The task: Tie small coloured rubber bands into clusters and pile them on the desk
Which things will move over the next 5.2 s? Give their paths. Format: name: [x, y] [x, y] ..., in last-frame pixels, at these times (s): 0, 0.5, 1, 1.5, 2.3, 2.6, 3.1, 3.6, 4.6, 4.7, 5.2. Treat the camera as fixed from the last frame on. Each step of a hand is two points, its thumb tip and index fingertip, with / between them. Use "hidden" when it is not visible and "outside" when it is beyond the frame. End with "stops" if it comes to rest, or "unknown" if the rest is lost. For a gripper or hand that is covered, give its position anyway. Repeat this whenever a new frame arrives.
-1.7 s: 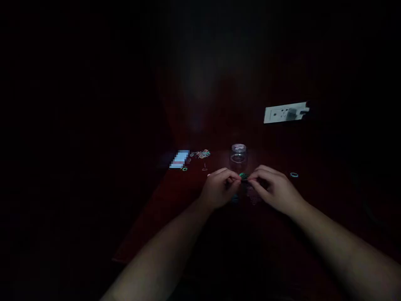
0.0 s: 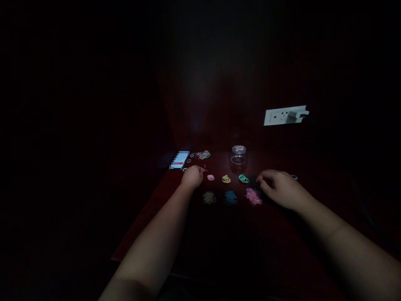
small purple rubber band: [203, 171] [237, 179] [245, 183] [245, 184] [244, 186] [244, 185] [244, 184] [245, 185] [243, 185] [244, 185] [250, 187]
left hand: [202, 172]/[204, 172] [233, 180]/[237, 180] [242, 185]/[246, 187] [241, 186]/[242, 186] [241, 186]/[242, 186] [241, 186]/[242, 187] [239, 186]/[239, 186] [241, 187]/[242, 186] [240, 186]/[241, 187] [241, 186]/[241, 187] [244, 193]/[245, 194]
right hand: [261, 181]/[258, 184] [247, 186]/[244, 181] [248, 185]/[246, 189] [248, 186]/[247, 190] [248, 189]/[247, 190] [247, 188]/[247, 192] [250, 184]/[248, 189] [248, 187]/[249, 192] [249, 190]/[246, 189] [249, 189]/[246, 190] [255, 187]/[255, 191]

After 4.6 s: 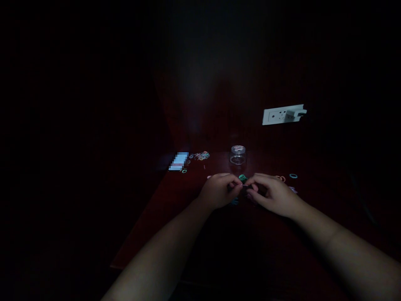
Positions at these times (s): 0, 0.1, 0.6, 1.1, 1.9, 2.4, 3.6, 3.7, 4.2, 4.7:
small purple rubber band: [244, 186] [245, 186] [250, 187] [254, 188] [256, 182] [287, 182] hidden hidden hidden hidden
small purple rubber band: hidden hidden hidden hidden hidden hidden hidden hidden [205, 168] [244, 183]
left hand: [240, 187]/[241, 187] [241, 187]/[242, 188] [244, 194]/[245, 194] [242, 193]/[243, 195] [236, 188]/[236, 189] [234, 188]/[233, 189] [195, 171]/[198, 165] [198, 172]/[201, 165] [201, 173]/[207, 167] [239, 184]/[245, 184]
right hand: [249, 190]/[247, 190] [249, 189]/[247, 191] [256, 187]/[256, 191] [259, 185]/[259, 189] [259, 180]/[260, 184] [294, 181]/[293, 185] [289, 181]/[288, 184] [288, 181]/[286, 184] [287, 176]/[285, 182] [250, 193]/[247, 184]

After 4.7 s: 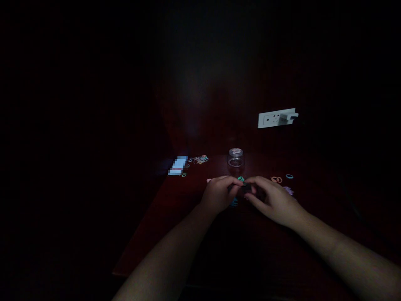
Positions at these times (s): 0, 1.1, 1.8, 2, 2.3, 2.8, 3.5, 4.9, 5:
left hand: [238, 186]/[243, 186] [241, 189]/[239, 180] [241, 189]/[241, 191] [239, 187]/[238, 189] [242, 190]/[241, 192] [241, 189]/[241, 190] [243, 191]/[242, 191] [240, 190]/[239, 192] [240, 189]/[238, 192]
right hand: [249, 194]/[245, 186] [246, 187]/[248, 195] [247, 189]/[248, 196] [248, 188]/[251, 195] [247, 192]/[247, 192] [249, 189]/[250, 194] stops

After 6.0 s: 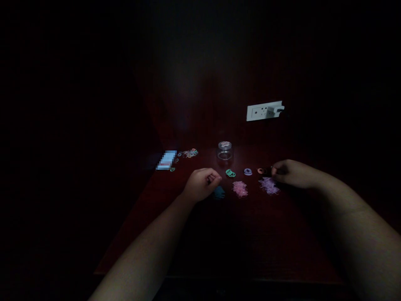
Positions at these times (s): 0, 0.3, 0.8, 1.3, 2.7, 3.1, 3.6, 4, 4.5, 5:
left hand: [220, 178]/[219, 181] [220, 177]/[219, 181] [220, 178]/[219, 181] [220, 178]/[219, 181] [184, 165]/[186, 163] [189, 163]/[190, 160] [187, 160]/[188, 158] [189, 160]/[189, 157] [189, 159]/[187, 157] [187, 158]/[186, 160]
right hand: [273, 179]/[275, 180] [275, 183]/[276, 182] [269, 175]/[266, 178] [266, 179]/[265, 182] [256, 167]/[261, 173] [242, 180]/[253, 187] stops

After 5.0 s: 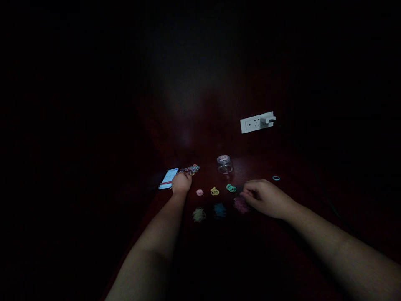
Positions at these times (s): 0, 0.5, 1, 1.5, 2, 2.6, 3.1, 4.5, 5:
small olive-yellow rubber band: hidden [187, 183] [189, 183] [191, 185] [190, 185] [234, 199] stops
left hand: [188, 174]/[188, 177] [183, 186]/[186, 183] [185, 187]/[187, 180] [188, 186]/[190, 181] [186, 188]/[191, 182] [231, 199]/[234, 198] [229, 201]/[231, 200] stops
right hand: [241, 194]/[252, 200] [241, 195]/[251, 201] [241, 196]/[251, 202] [241, 195]/[253, 201] [242, 196]/[253, 202] [234, 201]/[241, 208] [235, 205]/[238, 208] [236, 209]/[237, 205] [238, 203]/[239, 206]

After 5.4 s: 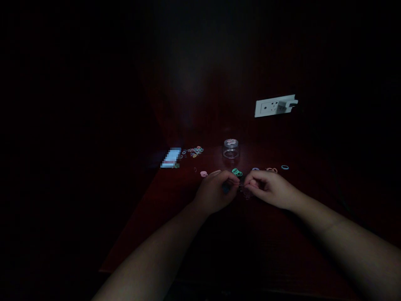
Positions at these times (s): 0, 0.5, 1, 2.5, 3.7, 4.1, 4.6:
small olive-yellow rubber band: [242, 185] [242, 185] [242, 185] [242, 187] [241, 187] [202, 182] [198, 185]
left hand: [236, 185]/[238, 184] [236, 185]/[238, 184] [236, 185]/[237, 183] [235, 188]/[237, 186] [233, 188]/[237, 186] [200, 185]/[202, 183] [196, 183]/[200, 183]

